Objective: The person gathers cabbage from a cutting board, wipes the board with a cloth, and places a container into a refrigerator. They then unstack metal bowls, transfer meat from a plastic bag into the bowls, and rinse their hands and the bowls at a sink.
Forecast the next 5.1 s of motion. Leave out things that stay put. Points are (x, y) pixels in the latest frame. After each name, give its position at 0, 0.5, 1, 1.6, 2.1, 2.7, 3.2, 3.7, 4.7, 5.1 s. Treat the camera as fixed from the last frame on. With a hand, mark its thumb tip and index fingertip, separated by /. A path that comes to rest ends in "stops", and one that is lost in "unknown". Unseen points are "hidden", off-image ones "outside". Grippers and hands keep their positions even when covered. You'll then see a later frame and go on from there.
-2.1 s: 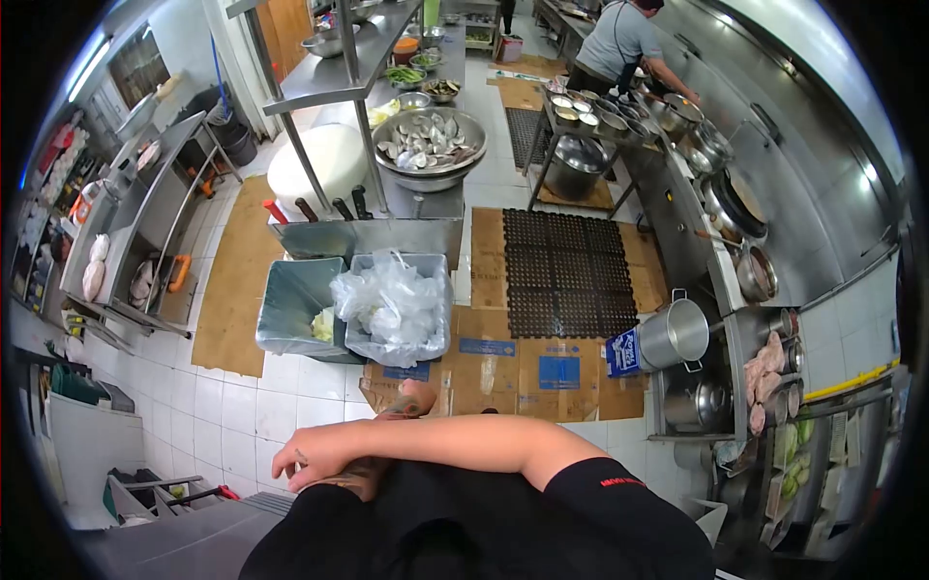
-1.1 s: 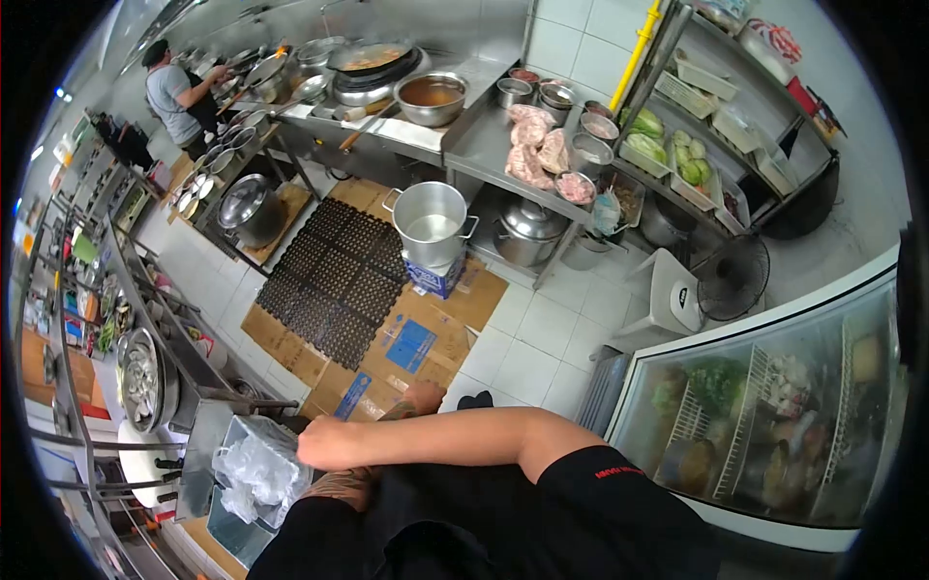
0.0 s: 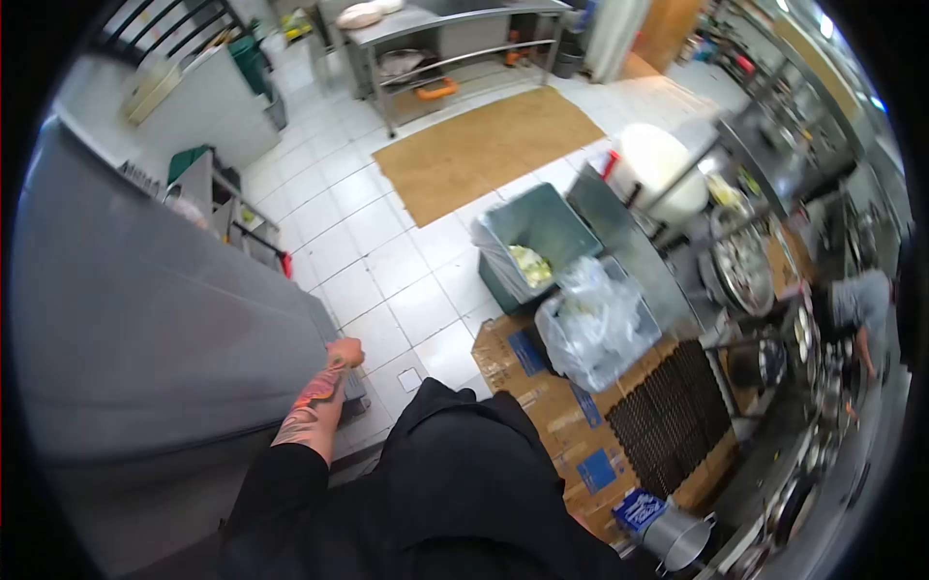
small shallow steel bowl: hidden hidden (121, 186) (121, 186) (121, 186) (131, 175) (132, 179) (133, 177) (169, 163) (163, 156)
left hand: (357, 351)/(355, 348) (344, 361)/(339, 366) (331, 307)/(328, 316) (218, 178)/(219, 179) (131, 186)/(129, 192) (138, 183)/(129, 194) (141, 186)/(128, 201) (149, 187)/(132, 201) (172, 168)/(163, 182) (167, 169)/(151, 177)
right hand: (558, 512)/(556, 513) (537, 281)/(540, 284) (374, 137)/(377, 138) (353, 144)/(362, 145) (152, 150)/(155, 155) (132, 154)/(136, 167) (136, 159)/(140, 169) (134, 155)/(139, 167) (174, 145)/(179, 156) (163, 144)/(161, 140)

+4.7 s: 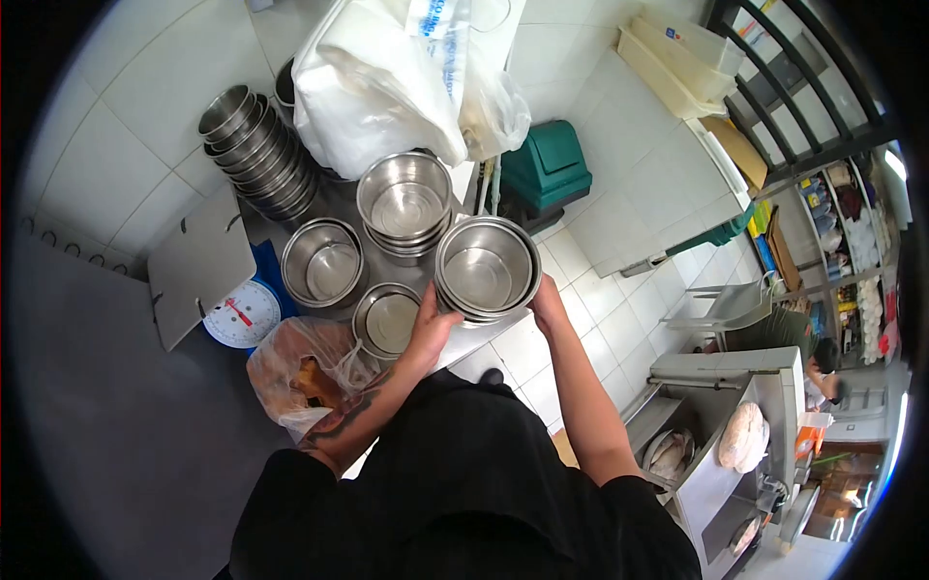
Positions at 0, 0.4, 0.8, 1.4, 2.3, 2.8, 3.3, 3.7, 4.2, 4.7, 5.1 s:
small shallow steel bowl: (486, 265) (485, 278) (476, 282) (379, 316) (388, 311) (387, 313) (366, 322) (299, 236) (320, 260) stops
small steel pot: (388, 320) (388, 320) (388, 320) (388, 320) (389, 320) (390, 322) (408, 350) (322, 259) (331, 273) hidden hidden
deep steel bowl: hidden hidden hidden (473, 283) (473, 283) (473, 283) (473, 283) (473, 283) (477, 281) (485, 300) (594, 393)
left hand: (458, 312)/(440, 269) (447, 317)/(429, 265) (437, 320)/(416, 270) (298, 298)/(284, 271) (422, 356)/(407, 351) (426, 351)/(411, 347) (397, 356)/(382, 344) (333, 273)/(322, 264) (422, 305)/(422, 272) (456, 337)/(449, 298) (561, 415)/(561, 361)
right hand: (533, 258)/(514, 266) (519, 261)/(537, 240) (507, 244)/(508, 236) (416, 290)/(420, 281) (499, 343)/(494, 328) (494, 360)/(490, 345) (505, 356)/(500, 337) (517, 330)/(512, 318) (515, 285)/(526, 281) (506, 321)/(516, 302) (585, 415)/(595, 390)

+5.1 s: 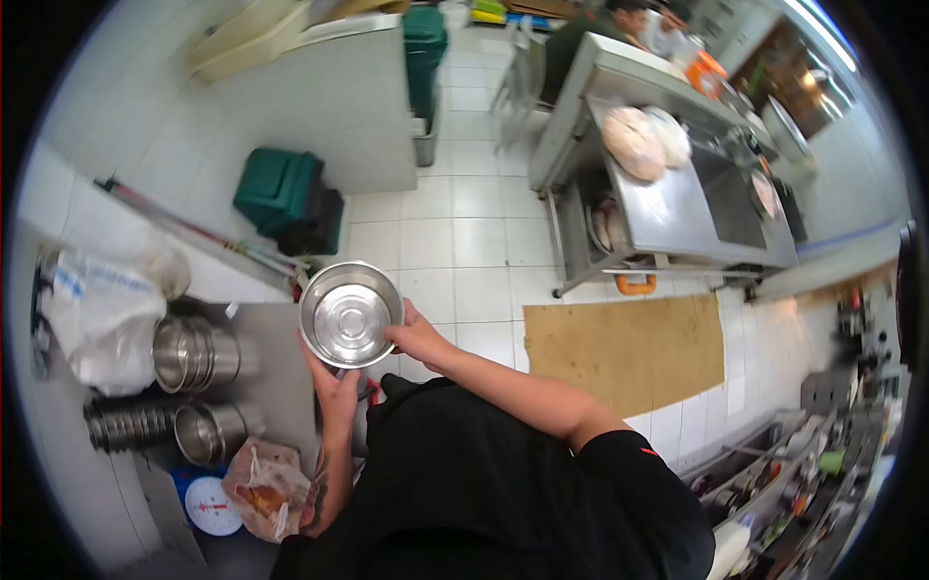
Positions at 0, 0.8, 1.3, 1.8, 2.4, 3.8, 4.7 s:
deep steel bowl: (351, 315) (699, 216) (726, 179) (719, 192) (715, 173) (711, 187) (678, 127)
deep steel bowl: hidden hidden (669, 220) (657, 214) (663, 212) (692, 227) (692, 227)
deep steel bowl: hidden hidden hidden (683, 209) (689, 209) (657, 184) (657, 184)
plastic bag of pale meat: (668, 138) (668, 138) (668, 138) (668, 138) (668, 138) (669, 136) (692, 172)
left hand: (359, 357)/(308, 327) (677, 239)/(671, 186) (675, 209)/(671, 170) (664, 216)/(655, 192) (679, 228)/(662, 195) (685, 137)/(679, 127) (695, 176)/(697, 172)
right hand: (386, 329)/(387, 298) (701, 240)/(710, 233) (726, 204)/(721, 198) (722, 202)/(718, 198) (701, 208)/(690, 203) (716, 203)/(716, 205) (694, 143)/(690, 144)

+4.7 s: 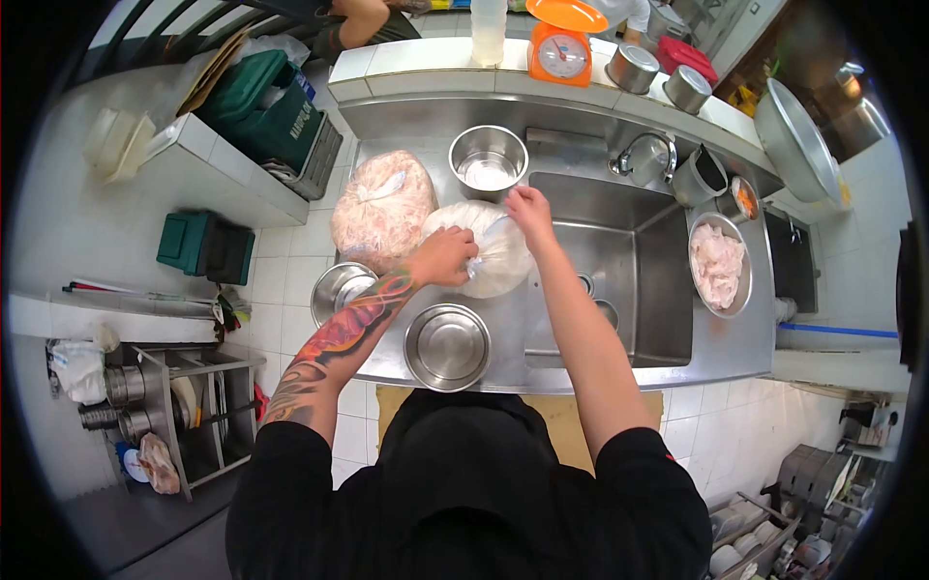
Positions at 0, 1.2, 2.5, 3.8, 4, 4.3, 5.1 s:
deep steel bowl: (447, 347) (496, 230) stops
plastic bag of pale meat: (479, 249) (464, 319) (479, 315) (451, 335) (457, 333) (459, 328) (458, 319)
left hand: (463, 265)/(470, 257) (468, 350)/(451, 342) (437, 319)/(437, 312) (452, 343)/(451, 331) (454, 313)/(453, 305) (454, 296)/(449, 291) (418, 316)/(421, 301)
right hand: (512, 187)/(513, 187) (525, 244)/(529, 236) (543, 317)/(537, 303) (491, 336)/(488, 324) (475, 339)/(478, 319) (493, 306)/(488, 291) (509, 292)/(502, 285)

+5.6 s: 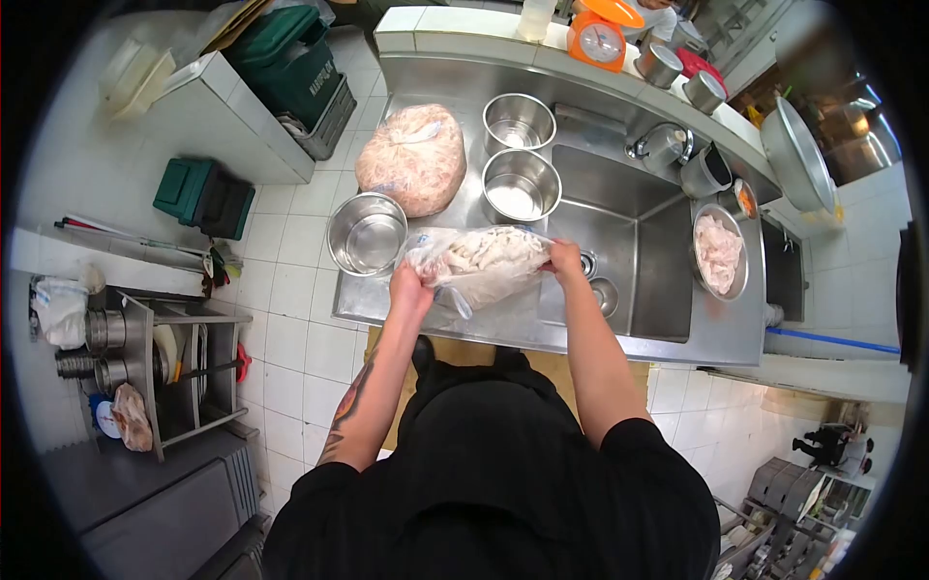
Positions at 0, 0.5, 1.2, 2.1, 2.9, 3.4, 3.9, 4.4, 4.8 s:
handful of pale meat: hidden hidden (506, 261) (479, 243) (540, 137) (523, 181) (514, 186) (522, 187) (522, 189)
left hand: (418, 259)/(423, 242) (383, 300)/(394, 286) (493, 289)/(495, 229) (484, 279)/(472, 232) (547, 172)/(535, 126) (507, 187)/(507, 177) (506, 182)/(510, 163) (508, 181)/(516, 176) (473, 258)/(473, 248)
right hand: (547, 242)/(542, 235) (548, 241)/(542, 232) (520, 275)/(531, 236) (477, 255)/(489, 217) (548, 154)/(556, 117) (524, 204)/(515, 180) (501, 191)/(507, 170) (526, 192)/(526, 185) (508, 264)/(506, 258)

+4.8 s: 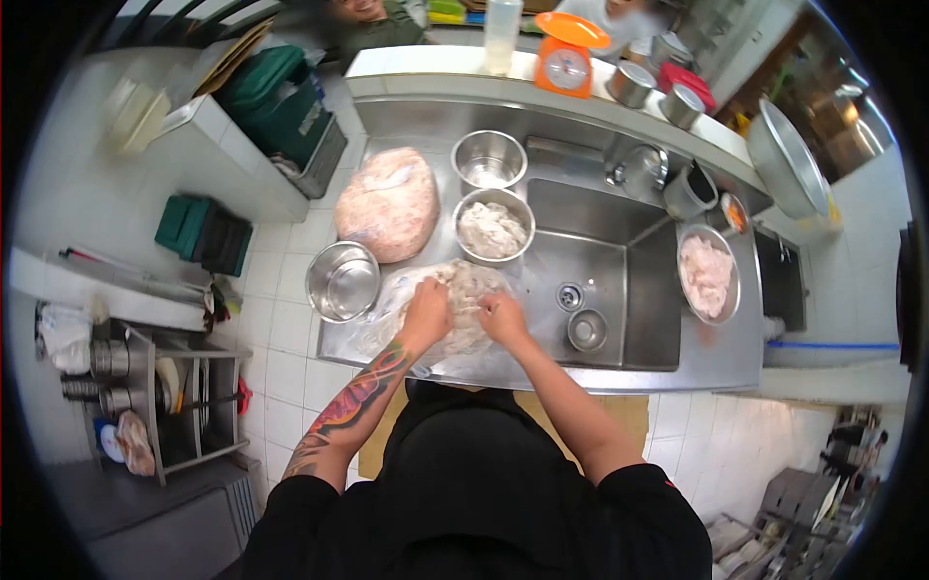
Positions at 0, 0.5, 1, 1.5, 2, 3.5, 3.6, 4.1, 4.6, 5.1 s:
plastic bag of pale meat: (447, 309) (450, 313) (438, 316) (445, 316) (458, 316) (448, 323) (447, 321) (436, 331) stops
handful of pale meat: hidden hidden hidden hidden hidden (474, 305) (474, 305) (462, 295) (450, 299) (504, 196)
left hand: (444, 303)/(443, 293) (435, 264)/(434, 261) (436, 258)/(436, 260) (435, 257)/(436, 260) (458, 274)/(456, 270) (451, 328)/(473, 278) (452, 332)/(471, 277) (462, 314)/(456, 266) (453, 312)/(444, 273) (506, 223)/(502, 164)
right hand: (480, 306)/(479, 299) (481, 303)/(497, 282) (471, 294)/(478, 271) (449, 308)/(448, 291) (503, 284)/(510, 272) (504, 342)/(499, 335) (500, 337)/(496, 320) (460, 315)/(460, 271) (448, 315)/(448, 277) (503, 224)/(506, 176)

